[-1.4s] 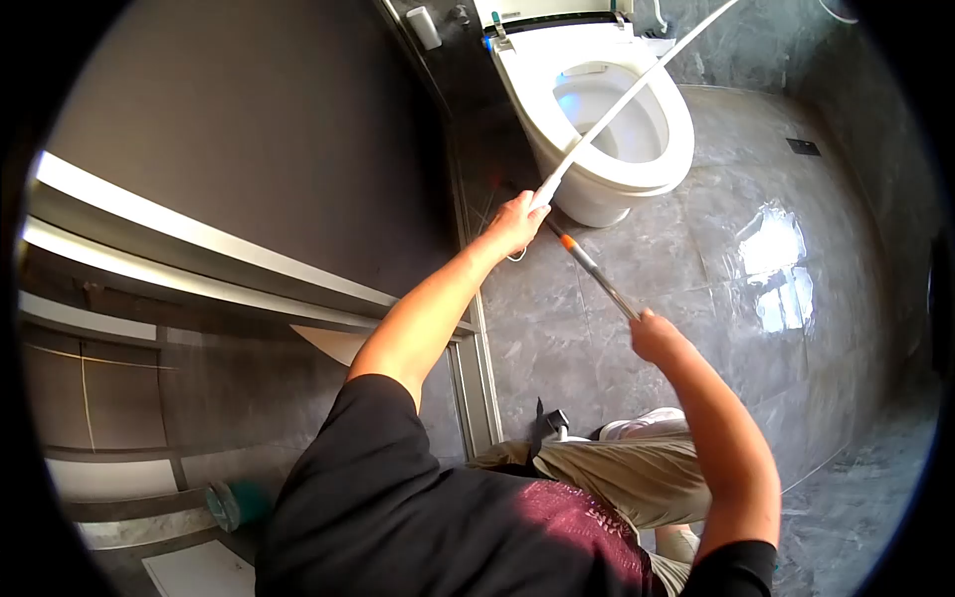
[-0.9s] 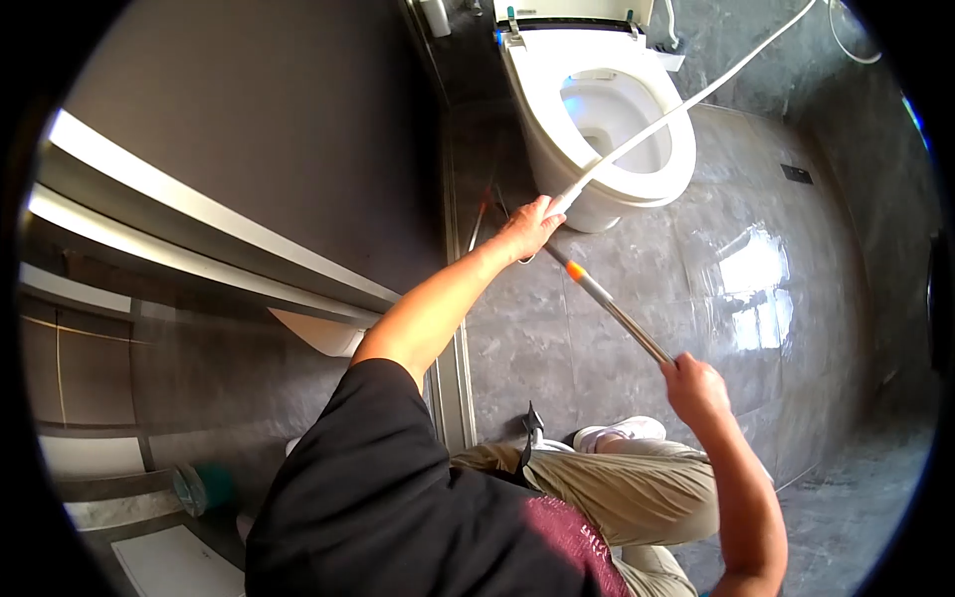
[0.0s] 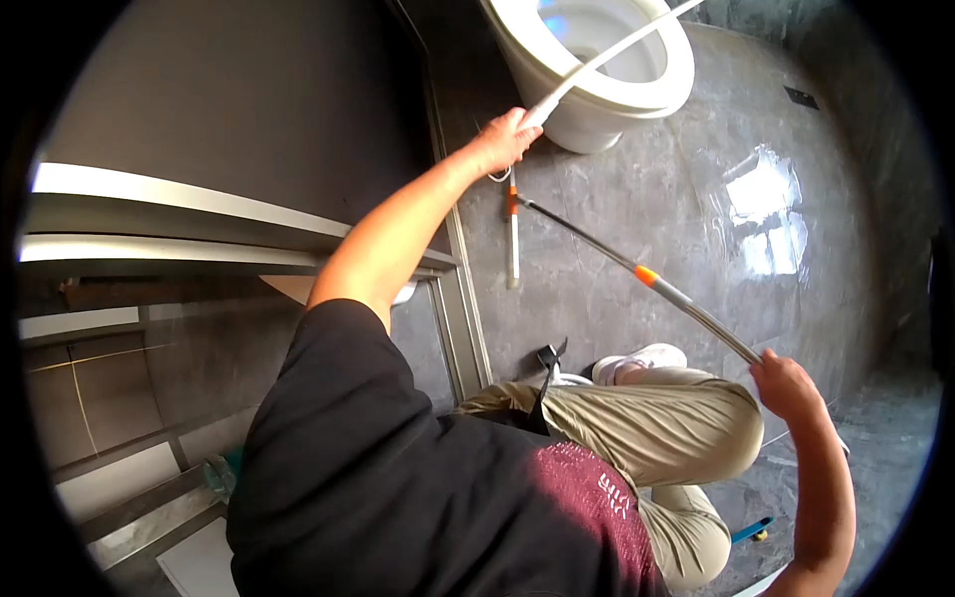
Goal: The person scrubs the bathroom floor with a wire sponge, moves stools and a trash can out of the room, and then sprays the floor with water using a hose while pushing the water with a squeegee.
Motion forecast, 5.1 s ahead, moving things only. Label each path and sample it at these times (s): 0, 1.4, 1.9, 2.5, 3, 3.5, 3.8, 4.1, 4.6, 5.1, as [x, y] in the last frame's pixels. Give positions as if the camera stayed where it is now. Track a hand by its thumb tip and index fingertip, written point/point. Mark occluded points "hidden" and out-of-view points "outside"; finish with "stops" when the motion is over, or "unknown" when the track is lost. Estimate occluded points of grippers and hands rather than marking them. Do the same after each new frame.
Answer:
white spray gun with hose: [533, 119] [552, 150] [548, 153] [581, 164] [638, 190] [678, 186] [725, 171] [722, 173] [763, 208] [742, 219]
long-handled squeegee with orange fittings: [643, 275] [626, 293] [628, 299] [704, 322] [779, 320] [788, 307] [728, 242] [777, 269] [758, 308] [826, 361]
left hand: [540, 131]/[530, 129] [563, 154]/[555, 159] [560, 157]/[551, 164] [593, 163]/[588, 168] [654, 188]/[640, 191] [701, 202]/[682, 188] [736, 180]/[731, 176] [736, 173]/[729, 165] [774, 211]/[770, 201] [754, 221]/[752, 212]
right hand: [757, 370]/[768, 369] [750, 358]/[772, 360] [751, 352]/[773, 353] [811, 393]/[826, 404] [856, 399]/[866, 407] [845, 434]/[853, 448] [811, 359]/[817, 380] [838, 362]/[842, 381] [833, 391]/[839, 408] [865, 445]/[873, 456]

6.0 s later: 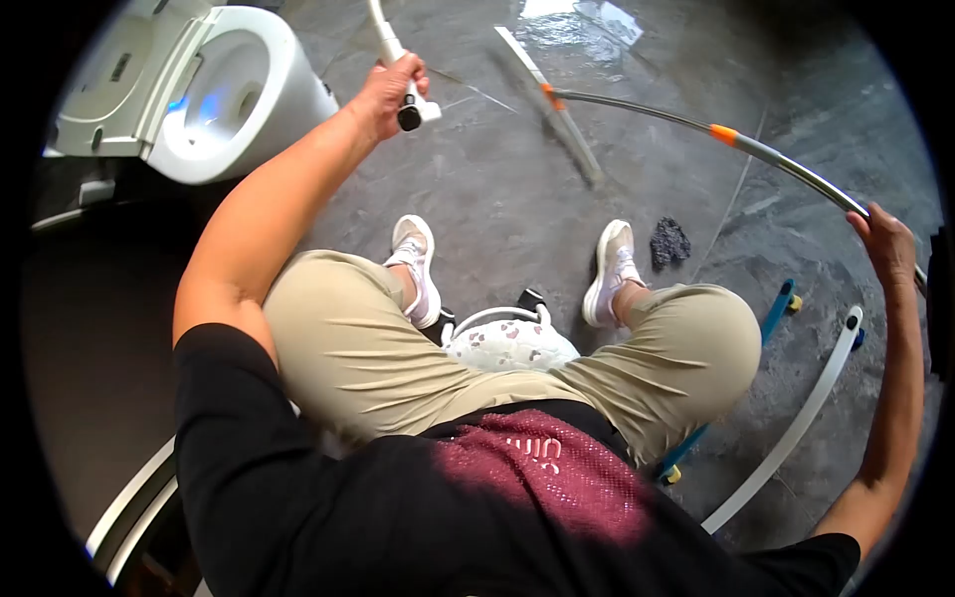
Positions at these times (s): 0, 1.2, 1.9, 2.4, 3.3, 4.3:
white spray gun with hose: [407, 90] [520, 42] [651, 72] [649, 69] [636, 42] [607, 47]
long-handled squeegee with orange fittings: [722, 134] [586, 131] [586, 131] [586, 131] [586, 131] [594, 155]
steel wire sponge: [670, 242] [670, 242] [636, 105] [613, 82] [664, 115] [615, 355]
left hand: [424, 62]/[413, 63] [526, 8]/[514, 10] [651, 50]/[641, 46] [648, 46]/[640, 43] [634, 19]/[627, 20] [610, 17]/[603, 29]
right hand: [855, 216]/[876, 224] [663, 246]/[677, 240] [674, 101]/[654, 89] [660, 75]/[643, 68] [684, 92]/[688, 94] [612, 208]/[620, 205]

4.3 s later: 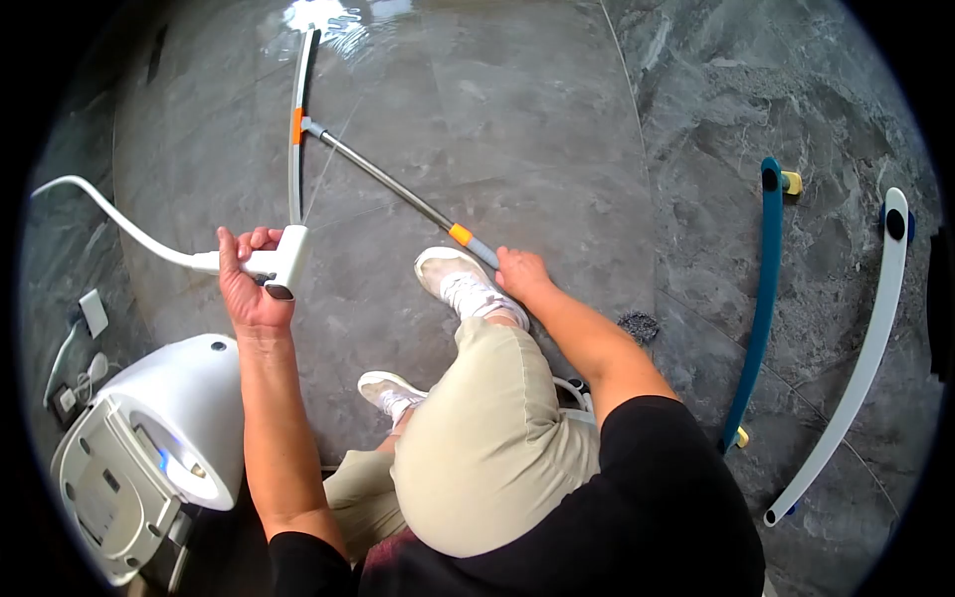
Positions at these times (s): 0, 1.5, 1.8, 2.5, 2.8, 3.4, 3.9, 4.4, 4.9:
white spray gun with hose: [269, 263] [251, 458] [258, 483] [263, 457] [258, 436] [232, 433] [218, 456] [227, 453] [232, 440]
long-handled squeegee with orange fittings: [440, 221] [609, 442] [578, 361] [628, 526] [635, 538] [576, 486] [377, 248] [568, 456] [490, 293]
left hand: [225, 231]/[239, 260] [206, 438]/[218, 456] [210, 464]/[224, 480] [221, 435]/[229, 451] [218, 413]/[227, 431] [196, 414]/[207, 430] [186, 439]/[192, 448] [189, 435]/[193, 443] [195, 421]/[198, 428]
right hand: [500, 277]/[506, 262] [629, 495]/[639, 492] [607, 433]/[619, 429] [670, 552]/[688, 533] [668, 556]/[685, 536] [628, 528]/[643, 501] [424, 364]/[424, 319] [615, 514]/[631, 487] [554, 407]/[547, 363]

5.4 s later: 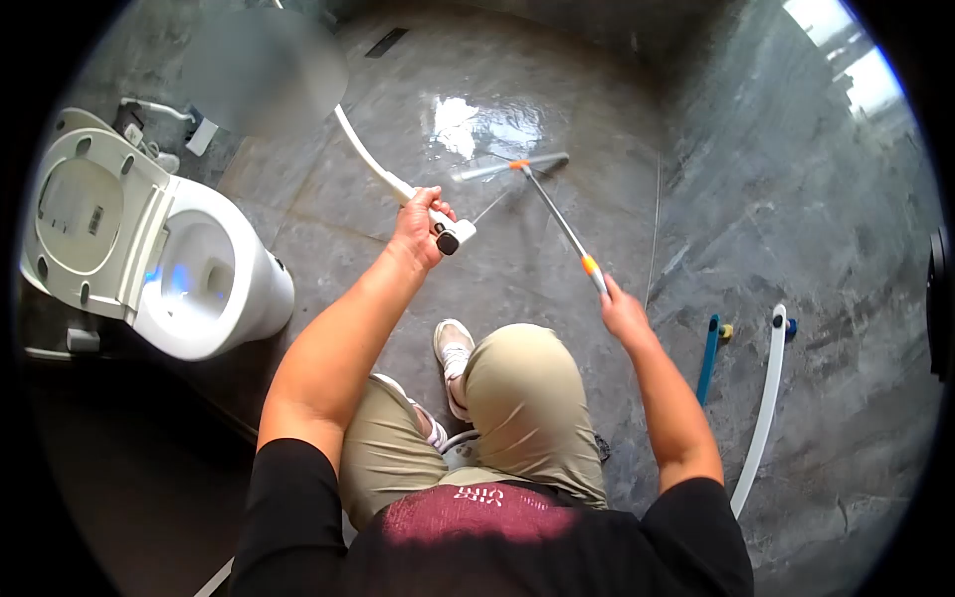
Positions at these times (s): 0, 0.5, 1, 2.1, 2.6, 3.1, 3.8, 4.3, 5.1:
white spray gun with hose: [443, 222] [482, 223] [573, 226] [511, 134] [434, 157] [403, 168] [354, 185] stops
long-handled squeegee with orange fittings: [580, 251] [653, 410] [637, 264] [629, 172] [608, 201] [566, 230] [560, 214] [510, 190] [467, 155]
left hand: [437, 190]/[426, 197] [476, 185]/[468, 203] [568, 187]/[561, 197] [506, 109]/[500, 115] [430, 132]/[422, 139] [397, 142]/[387, 148] [346, 161]/[333, 169] stops
right hand: [602, 296]/[607, 275] [657, 458]/[665, 439] [654, 298]/[655, 285] [642, 197]/[645, 190] [639, 243]/[638, 223] [597, 267]/[595, 246] [610, 248]/[595, 221] [553, 201]/[539, 184] [520, 153]/[520, 140]

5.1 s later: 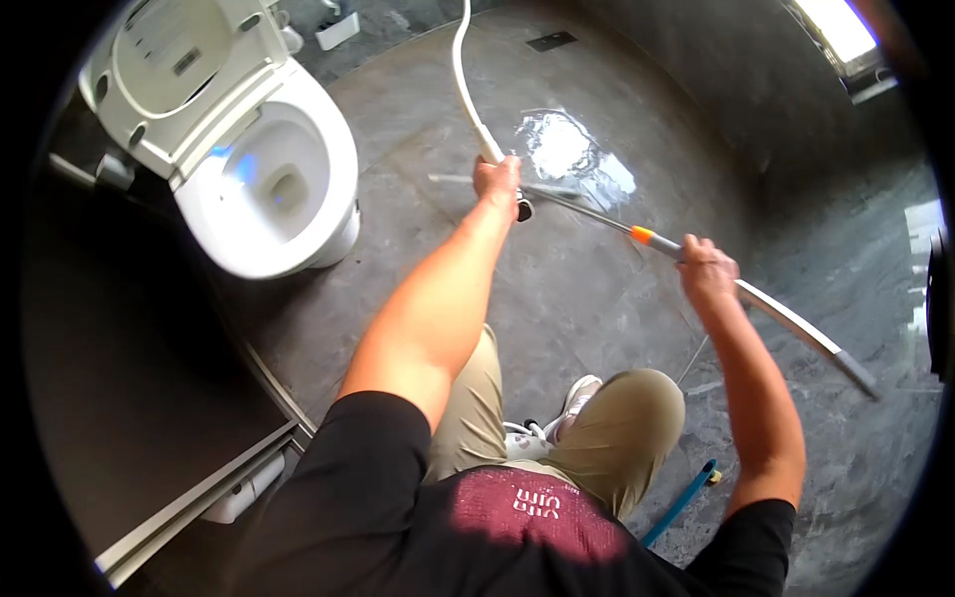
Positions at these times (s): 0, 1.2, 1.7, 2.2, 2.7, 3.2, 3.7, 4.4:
white spray gun with hose: [510, 185] [466, 120] [463, 101] [445, 98] [459, 101] [443, 108] [385, 283] [228, 384]
long-handled squeegee with orange fittings: [636, 233] [609, 66] [485, 43] [519, 42] [483, 60] [534, 53] [588, 148] [590, 204]
left hand: [518, 160]/[503, 155] [473, 107]/[463, 106] [469, 88]/[460, 87] [455, 87]/[446, 86] [468, 92]/[459, 91] [456, 100]/[446, 100] [396, 278]/[384, 275] [236, 386]/[225, 378]
right hand: [681, 265]/[688, 255] [625, 66]/[642, 62] [511, 40]/[535, 41] [550, 45]/[551, 45] [506, 59]/[529, 64] [551, 54]/[574, 64] [638, 172]/[658, 184] [663, 240]/[685, 241]

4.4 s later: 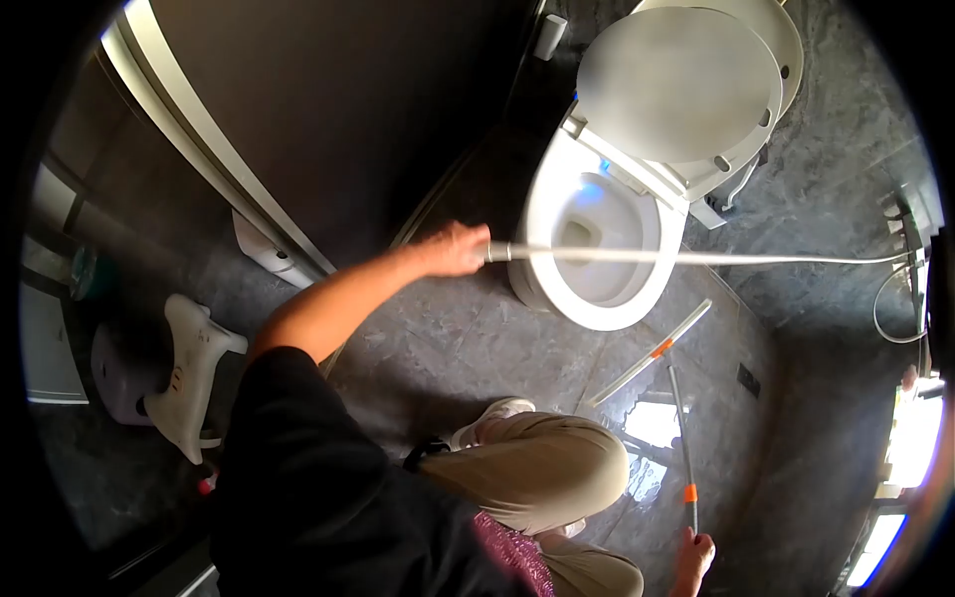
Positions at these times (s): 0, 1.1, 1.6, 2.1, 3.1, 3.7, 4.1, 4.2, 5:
white spray gun with hose: [480, 252] [547, 102] [564, 84] [571, 90] [568, 87] [562, 90] [532, 88] [518, 92] [516, 109]
long-handled squeegee with orange fittings: [689, 478] [754, 379] [773, 276] [768, 251] [756, 245] [748, 278] [725, 289] [721, 291] [712, 303]
left hand: [482, 262]/[485, 247] [547, 108]/[546, 97] [566, 93]/[565, 85] [583, 96]/[575, 85] [583, 92]/[567, 90] [575, 99]/[567, 88] [543, 96]/[536, 89] [529, 96]/[521, 91] [512, 105]/[514, 108]
right hand: [689, 531]/[693, 544] [766, 416]/[774, 423] [785, 296]/[791, 301] [784, 260]/[789, 262] [772, 255]/[780, 258] [766, 294]/[773, 296] [752, 306]/[756, 312] [748, 307]/[753, 314] [731, 322]/[744, 328]

